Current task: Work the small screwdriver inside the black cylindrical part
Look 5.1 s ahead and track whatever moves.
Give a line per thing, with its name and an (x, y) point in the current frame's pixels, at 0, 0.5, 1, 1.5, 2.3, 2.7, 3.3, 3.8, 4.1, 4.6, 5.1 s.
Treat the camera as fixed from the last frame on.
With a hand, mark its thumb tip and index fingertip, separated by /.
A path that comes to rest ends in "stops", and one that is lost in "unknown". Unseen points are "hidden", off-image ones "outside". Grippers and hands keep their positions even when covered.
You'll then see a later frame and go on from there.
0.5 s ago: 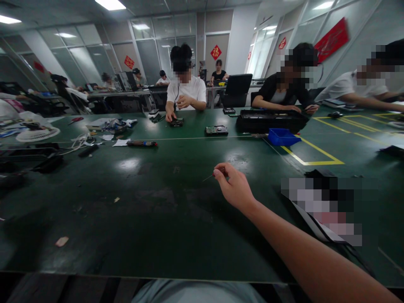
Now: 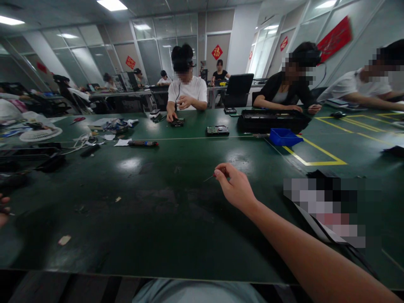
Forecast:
black cylindrical part: hidden hidden (169, 174) (197, 181) (194, 179) (194, 179) (194, 179) (194, 180) (195, 180) (195, 181) (197, 182)
right hand: (216, 171)/(214, 172) (216, 171)/(215, 171) (217, 170)/(215, 171) (216, 171)/(215, 170) (220, 170)/(217, 168) (216, 171)/(216, 172) (212, 176)/(214, 176) (214, 176)/(209, 176) (217, 173)/(210, 169) (217, 172)/(215, 169) (225, 161)/(222, 169)

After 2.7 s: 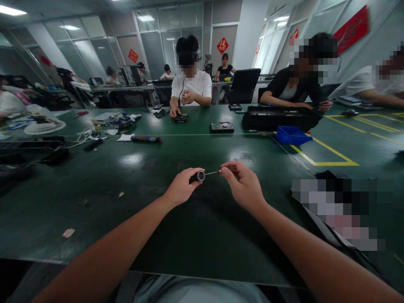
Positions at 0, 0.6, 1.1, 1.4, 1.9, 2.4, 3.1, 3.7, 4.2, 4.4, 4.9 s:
right hand: (222, 169)/(221, 169) (217, 174)/(220, 174) (220, 174)/(215, 174) (223, 171)/(216, 166) (223, 170)/(221, 166) (231, 159)/(228, 166) (227, 164)/(225, 169) (218, 173)/(221, 174) (225, 169)/(216, 164) (228, 165)/(218, 160) (224, 168)/(219, 166)

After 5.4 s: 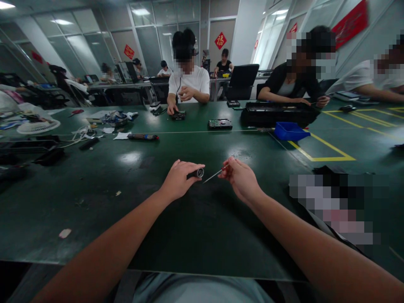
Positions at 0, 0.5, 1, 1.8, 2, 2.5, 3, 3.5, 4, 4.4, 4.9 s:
black cylindrical part: (197, 173) (196, 173) (197, 174) (197, 176) (198, 177) (197, 175) (198, 175) (198, 175) (197, 177) (196, 174) (185, 162)
left hand: (199, 178)/(205, 167) (199, 178)/(203, 166) (201, 180)/(204, 168) (201, 182)/(204, 170) (201, 182)/(204, 170) (201, 180)/(204, 168) (201, 180)/(206, 169) (201, 181)/(205, 169) (201, 181)/(204, 170) (199, 179)/(201, 169) (195, 159)/(195, 161)
right hand: (229, 155)/(225, 164) (226, 159)/(222, 162) (226, 160)/(222, 163) (222, 166)/(218, 168) (222, 166)/(218, 163) (225, 161)/(221, 164) (230, 156)/(226, 161) (225, 161)/(222, 165) (227, 162)/(224, 165) (229, 160)/(225, 164) (231, 158)/(228, 162)

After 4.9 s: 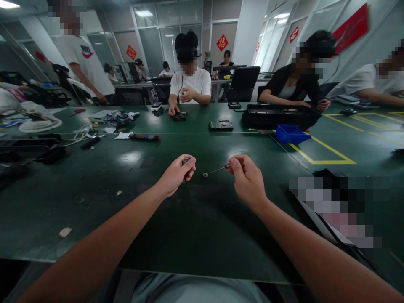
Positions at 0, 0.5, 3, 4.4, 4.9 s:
small red-handled screwdriver: (225, 167) (225, 168) (219, 173) (219, 172) (218, 169)
black cylindrical part: (186, 162) (201, 172) hidden hidden hidden
left hand: (196, 159)/(196, 162) (207, 176)/(207, 171) unknown
right hand: (232, 159)/(229, 163) (231, 160)/(227, 164) (223, 164)/(220, 169) (219, 170)/(218, 171) (222, 166)/(220, 165)

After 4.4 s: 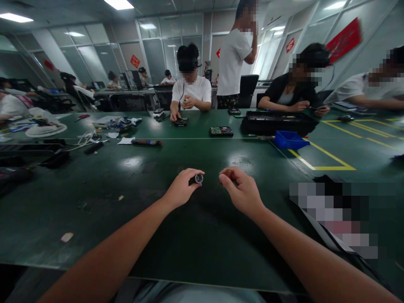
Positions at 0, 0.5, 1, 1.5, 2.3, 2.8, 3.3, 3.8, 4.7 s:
right hand: (221, 175)/(220, 177) (224, 172)/(222, 171) (220, 173)/(228, 182) (223, 169)/(229, 182) (221, 175)/(218, 180) (223, 174)/(220, 172) (228, 164)/(224, 172) (229, 167)/(225, 171) (224, 172)/(220, 173)

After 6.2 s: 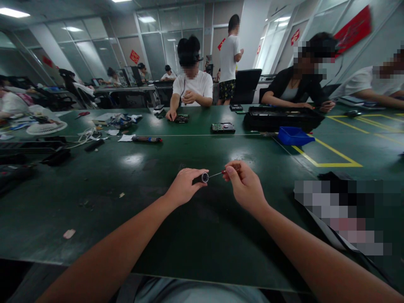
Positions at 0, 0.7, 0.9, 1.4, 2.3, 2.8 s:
small round metal insert: hidden hidden hidden hidden (207, 180) (211, 188)

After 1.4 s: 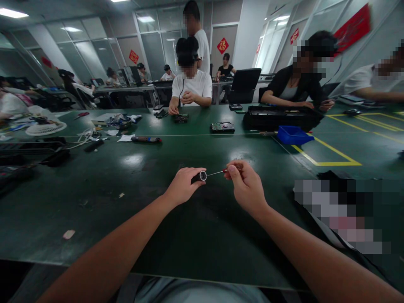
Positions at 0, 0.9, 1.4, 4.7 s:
small round metal insert: hidden (206, 180) (210, 187) hidden

